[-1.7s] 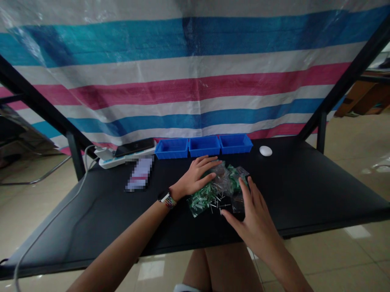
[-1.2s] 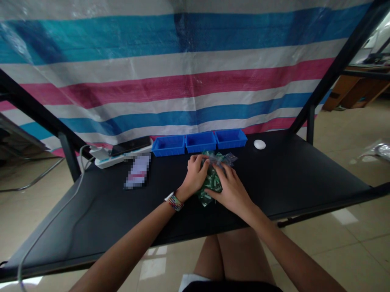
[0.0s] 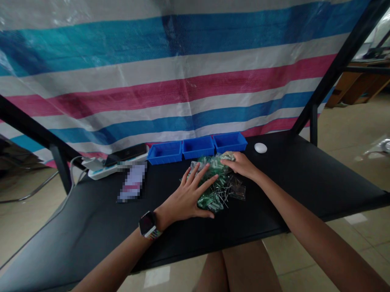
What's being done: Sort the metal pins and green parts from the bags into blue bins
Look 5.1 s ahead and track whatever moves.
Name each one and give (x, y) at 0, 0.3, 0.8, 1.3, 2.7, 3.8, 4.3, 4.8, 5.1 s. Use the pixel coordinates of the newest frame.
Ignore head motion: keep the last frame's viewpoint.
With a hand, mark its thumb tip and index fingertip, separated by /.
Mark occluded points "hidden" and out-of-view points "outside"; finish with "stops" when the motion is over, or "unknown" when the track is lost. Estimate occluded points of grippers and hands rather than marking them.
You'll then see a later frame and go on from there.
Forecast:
pile of green and clear parts bags: (214, 183) (215, 182) (218, 187) (213, 187) (202, 188) (202, 188) (202, 188) (202, 188) (205, 186)
left hand: (215, 220)/(217, 176) (229, 211)/(231, 179) (219, 181)/(224, 164) (214, 186)/(216, 172) outside outside outside outside/(247, 274) (205, 221)/(203, 193)
right hand: (220, 160)/(222, 163) (221, 159)/(221, 163) (232, 175)/(231, 161) (226, 194)/(218, 165) (262, 290)/(250, 285) unknown

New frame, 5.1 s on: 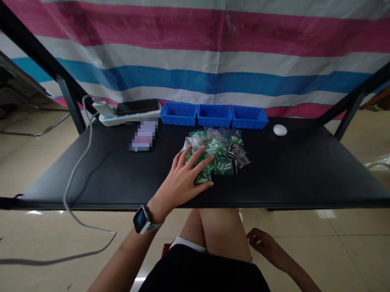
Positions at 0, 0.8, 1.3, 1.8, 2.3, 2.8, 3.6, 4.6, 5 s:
pile of green and clear parts bags: (215, 153) (217, 154) (219, 153) (226, 158) (219, 161) stops
small clear zip bag: hidden hidden hidden (228, 135) (223, 131) stops
left hand: (211, 182)/(215, 158) (221, 171)/(220, 141) (229, 171)/(222, 145) (231, 141)/(228, 137) (223, 122)/(220, 126) (217, 129)/(213, 132) (214, 126)/(212, 135) (218, 131)/(214, 136) (218, 133)/(215, 137)
right hand: (250, 245)/(247, 245) (235, 136)/(234, 138) (229, 142)/(227, 143) (231, 128)/(232, 129) (232, 121)/(231, 122) (225, 126)/(226, 134) (225, 130)/(227, 133) (228, 130)/(231, 131) (228, 132)/(232, 133)

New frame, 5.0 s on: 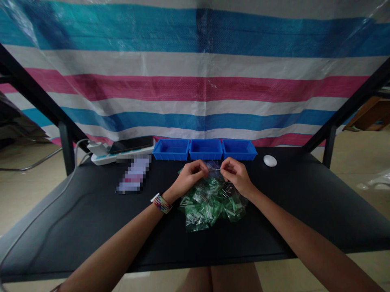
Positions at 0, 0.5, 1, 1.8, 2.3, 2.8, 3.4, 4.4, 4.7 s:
thin metal pin: (216, 170) (210, 149) (205, 148) stops
small clear zip bag: (213, 170) (211, 171) (209, 168) (209, 169) (209, 168) (208, 169) (209, 167) (205, 167) (199, 157)
left hand: (210, 171)/(207, 175) (209, 171)/(207, 175) (206, 167)/(205, 172) (209, 168)/(206, 173) (206, 164)/(204, 170) (201, 158)/(207, 175) (208, 165)/(206, 169) (203, 163)/(204, 175) (196, 156)/(198, 163)
right hand: (219, 170)/(223, 170) (216, 146)/(216, 145) (217, 176)/(215, 173) (214, 161)/(213, 163) (212, 165)/(214, 165) (214, 164)/(214, 163) (215, 162)/(215, 156) (214, 167)/(209, 169) (216, 167)/(211, 163)

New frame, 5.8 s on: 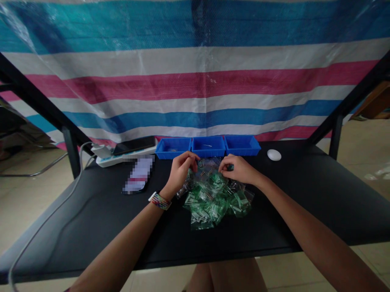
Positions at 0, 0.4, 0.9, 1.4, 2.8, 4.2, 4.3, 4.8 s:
small clear zip bag: (218, 169) (221, 155) (211, 163) (210, 166) (209, 166) hidden hidden (181, 149)
left hand: (196, 157)/(200, 161) (206, 162)/(206, 167) (210, 166)/(208, 168) (212, 166)/(204, 177) (202, 157)/(202, 176) (183, 151)/(189, 144) (191, 154)/(196, 149) (210, 165)/(208, 168)
right hand: (223, 172)/(220, 173) (225, 152)/(226, 153) (216, 164)/(215, 159) (215, 165)/(218, 164) (215, 164)/(218, 164) (220, 169)/(218, 172) (221, 167)/(219, 169) (216, 161)/(218, 161)

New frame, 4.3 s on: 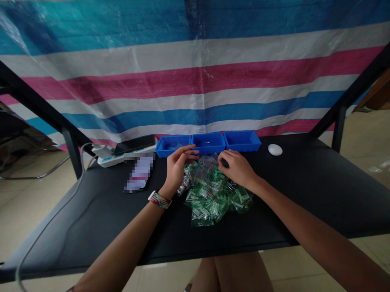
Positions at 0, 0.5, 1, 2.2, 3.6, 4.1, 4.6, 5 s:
small clear zip bag: (216, 162) (212, 161) (208, 165) (208, 161) (176, 145) (181, 145) stops
left hand: (190, 151)/(195, 146) (209, 161)/(208, 164) (208, 161)/(204, 165) (207, 160)/(204, 161) (173, 147)/(174, 146) (197, 154)/(199, 153) (209, 163)/(207, 168) (198, 154)/(204, 174)
right hand: (221, 163)/(219, 165) (215, 157)/(217, 158) (211, 164)/(211, 161) (215, 157)/(215, 144) (211, 174)/(205, 169) (213, 160)/(210, 162) stops

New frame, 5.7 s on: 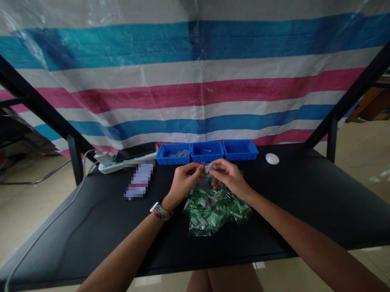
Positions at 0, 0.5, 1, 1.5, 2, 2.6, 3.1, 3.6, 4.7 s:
small clear zip bag: (207, 170) (206, 170) (205, 171) (185, 152) (184, 153) stops
left hand: (206, 167)/(206, 173) (200, 162)/(203, 183) (204, 166)/(207, 177) (184, 154)/(185, 152) (190, 159)/(194, 156) (210, 172)/(207, 170) (202, 165)/(204, 181) (208, 172)/(208, 179) (201, 163)/(205, 182)

